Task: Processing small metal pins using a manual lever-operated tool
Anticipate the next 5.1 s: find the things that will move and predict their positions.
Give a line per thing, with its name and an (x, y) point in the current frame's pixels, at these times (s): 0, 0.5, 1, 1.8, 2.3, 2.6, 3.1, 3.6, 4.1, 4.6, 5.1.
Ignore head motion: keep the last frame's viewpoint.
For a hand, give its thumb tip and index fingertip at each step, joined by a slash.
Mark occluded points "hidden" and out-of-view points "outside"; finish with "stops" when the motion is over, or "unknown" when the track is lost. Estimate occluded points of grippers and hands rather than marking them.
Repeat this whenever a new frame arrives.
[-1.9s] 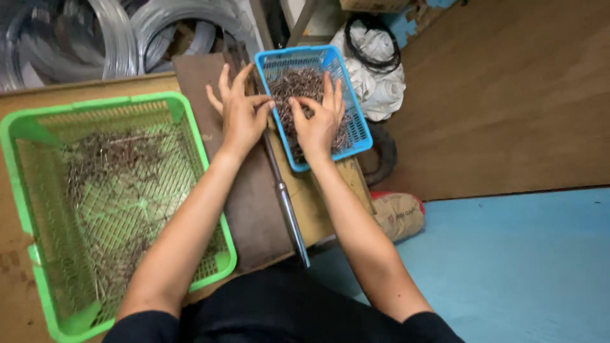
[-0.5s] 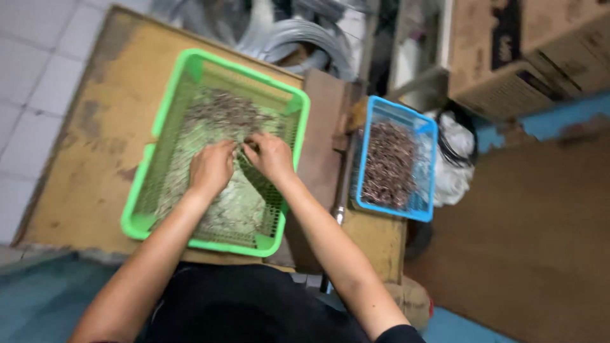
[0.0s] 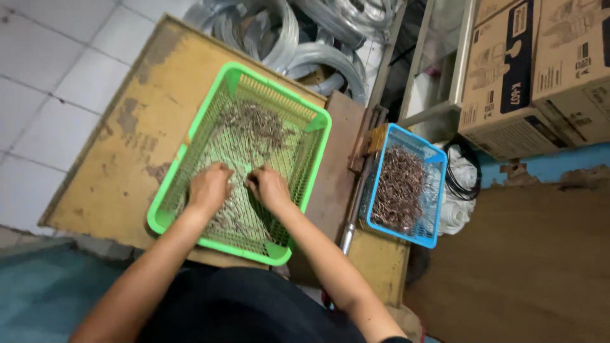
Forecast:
steel lever handle: (350, 226) (350, 226) (350, 226) (354, 226) (369, 227) (393, 223) (385, 224) (381, 226) (358, 228) (363, 229) (357, 228)
small metal pins: hidden (271, 165) (329, 154) (360, 152) (358, 144) (359, 145) (366, 151) (367, 153) stops
left hand: (234, 183)/(232, 176) (242, 179)/(244, 176) (320, 160)/(322, 151) (350, 150)/(351, 149) (347, 146)/(348, 145) (350, 141)/(349, 141) (362, 143)/(367, 130) (365, 152)/(363, 146) (369, 151)/(368, 136) (371, 150)/(376, 141) (370, 143)/(375, 131)
right hand: (248, 183)/(250, 179) (273, 164)/(274, 160) (335, 152)/(344, 143) (361, 217)/(361, 219) (380, 210)/(367, 217) (404, 213)/(393, 215) (401, 215)/(387, 217) (395, 216)/(383, 220) (360, 218)/(354, 222) (372, 212)/(355, 237) (367, 214)/(348, 237)

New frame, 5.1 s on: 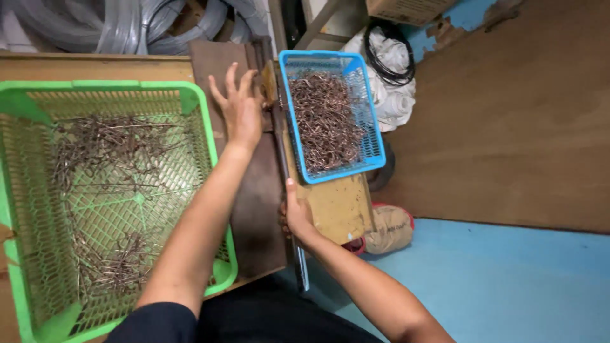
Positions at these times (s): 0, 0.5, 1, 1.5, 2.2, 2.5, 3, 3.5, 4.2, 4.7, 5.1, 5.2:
steel lever handle: (289, 202) (289, 202) (288, 200) (291, 197) (313, 190) (301, 190) (289, 190) (291, 203) stops
small metal pins: (267, 105) (269, 107) (268, 105) (266, 106) (271, 116) (259, 117) (229, 124) (232, 177) (283, 167) hidden hidden hidden
left hand: (260, 93)/(256, 74) (266, 100)/(264, 90) (263, 98)/(255, 85) (265, 102)/(255, 97) (265, 116)/(263, 112) (249, 119)/(246, 115) (222, 132)/(216, 127) (225, 180)/(222, 177) (277, 166)/(274, 161) (316, 98)/(319, 93) (216, 159)/(220, 151) (183, 173)/(184, 166)
right hand: (293, 180)/(285, 214) (293, 180)/(285, 215) (292, 181)/(284, 215) (284, 192)/(294, 197) (304, 178)/(313, 181) (298, 190)/(306, 191) (287, 186)/(295, 182) (243, 178)/(247, 176) (291, 165)/(295, 166) (358, 102)/(360, 103) (285, 139)/(284, 135) (246, 153)/(245, 150)

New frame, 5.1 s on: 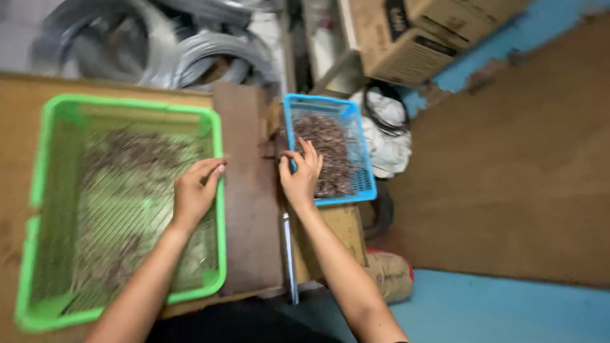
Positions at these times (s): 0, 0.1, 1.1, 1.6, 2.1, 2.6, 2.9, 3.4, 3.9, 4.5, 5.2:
small metal pins: hidden hidden hidden hidden hidden hidden hidden (174, 189) (190, 176) (228, 173) (247, 135)
left hand: (222, 169)/(226, 163) (192, 179)/(195, 173) (135, 227)/(136, 220) (130, 211)/(122, 197) (161, 230)/(162, 221) (144, 216)/(147, 214) (145, 213)/(148, 209) (140, 201)/(131, 182) (174, 172)/(174, 161) (214, 178)/(216, 173) (236, 137)/(235, 133)
right hand: (283, 160)/(283, 156) (248, 168)/(248, 165) (159, 221)/(150, 214) (153, 215)/(155, 208) (164, 197)/(155, 184) (167, 191)/(160, 179) (160, 200)/(147, 184) (177, 190)/(185, 181) (207, 178)/(204, 171) (241, 169)/(241, 164) (284, 205)/(277, 210)

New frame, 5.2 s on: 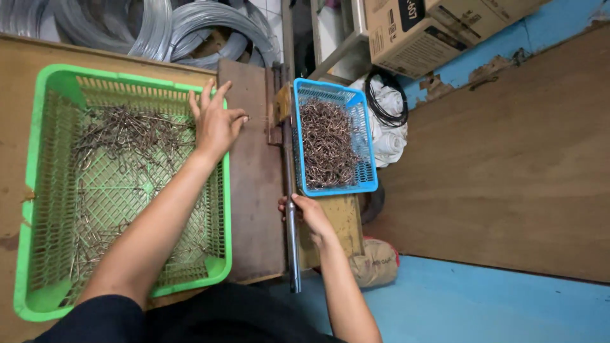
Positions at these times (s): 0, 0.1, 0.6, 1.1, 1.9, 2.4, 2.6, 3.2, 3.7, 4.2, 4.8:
steel lever handle: (291, 205) (292, 204) (311, 195) (308, 194) (295, 202) stops
small metal pins: (257, 118) (265, 117) (272, 118) (274, 121) (279, 121) stops
left hand: (245, 120)/(245, 115) (252, 118)/(252, 113) (262, 117)/(263, 112) (266, 117)/(257, 98) (278, 120)/(275, 119) stops
right hand: (291, 193)/(283, 198) (293, 191)/(283, 198) (316, 181)/(305, 189) (313, 180)/(301, 191) (298, 189)/(282, 195) (298, 175)/(286, 207) (295, 175)/(285, 206) (293, 178)/(280, 211) (292, 177)/(276, 210) (292, 184)/(286, 208) (291, 193)/(298, 203)

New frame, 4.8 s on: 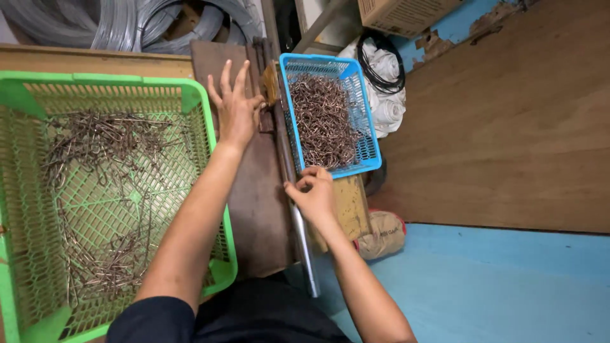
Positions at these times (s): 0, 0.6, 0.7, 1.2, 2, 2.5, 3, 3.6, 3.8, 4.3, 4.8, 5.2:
steel lever handle: (293, 194) (319, 180) (318, 181) (292, 197) stops
small metal pins: (267, 105) (271, 113) (274, 116) (244, 136) (276, 142) hidden hidden hidden hidden hidden hidden hidden
left hand: (264, 104)/(266, 101) (268, 115)/(267, 109) (271, 117)/(270, 114) (234, 144)/(231, 140) (270, 148)/(267, 144) (340, 111)/(340, 91) (225, 140)/(225, 133) (168, 246)/(164, 229) (159, 235)/(158, 232) (136, 214)/(133, 205) (134, 215)/(121, 200) (138, 211)/(121, 195)
right hand: (289, 183)/(298, 193) (312, 168)/(317, 171) (311, 169)/(315, 172) (287, 188)/(294, 187) (285, 141)/(289, 139) (360, 104)/(360, 105) (285, 132)/(286, 118) (192, 244)/(179, 220) (177, 246)/(176, 229) (161, 201)/(152, 190) (139, 172)/(125, 163) (136, 172)/(121, 161)

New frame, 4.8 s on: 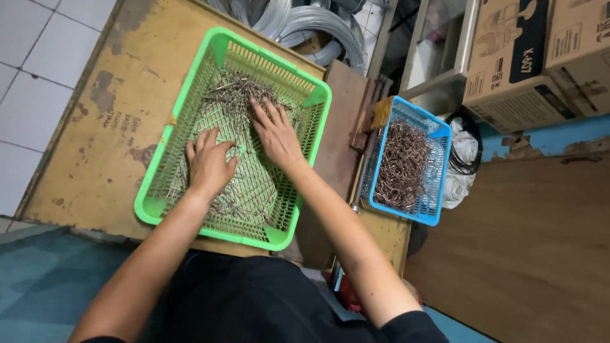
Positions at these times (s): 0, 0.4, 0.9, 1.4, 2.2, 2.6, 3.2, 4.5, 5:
steel lever handle: (355, 206) (355, 206) (355, 206) (355, 206) (355, 206) (355, 206) (352, 207) (376, 210) (373, 207)
small metal pins: hidden (260, 113) (269, 149) (263, 152) (261, 152) (266, 150) (343, 129) (358, 127) (372, 128)
left hand: (236, 160)/(233, 145) (245, 157)/(241, 140) (259, 156)/(259, 146) (253, 152)/(251, 145) (252, 154)/(252, 146) (249, 153)/(250, 147) (331, 126)/(330, 122) (352, 122)/(351, 117) (371, 124)/(371, 108)
right hand: (259, 131)/(252, 120) (265, 128)/(262, 115) (280, 143)/(284, 138) (274, 150)/(272, 142) (271, 153)/(269, 144) (268, 156)/(271, 140) (357, 200)/(353, 198) (376, 206)/(369, 204) (369, 205)/(365, 201)

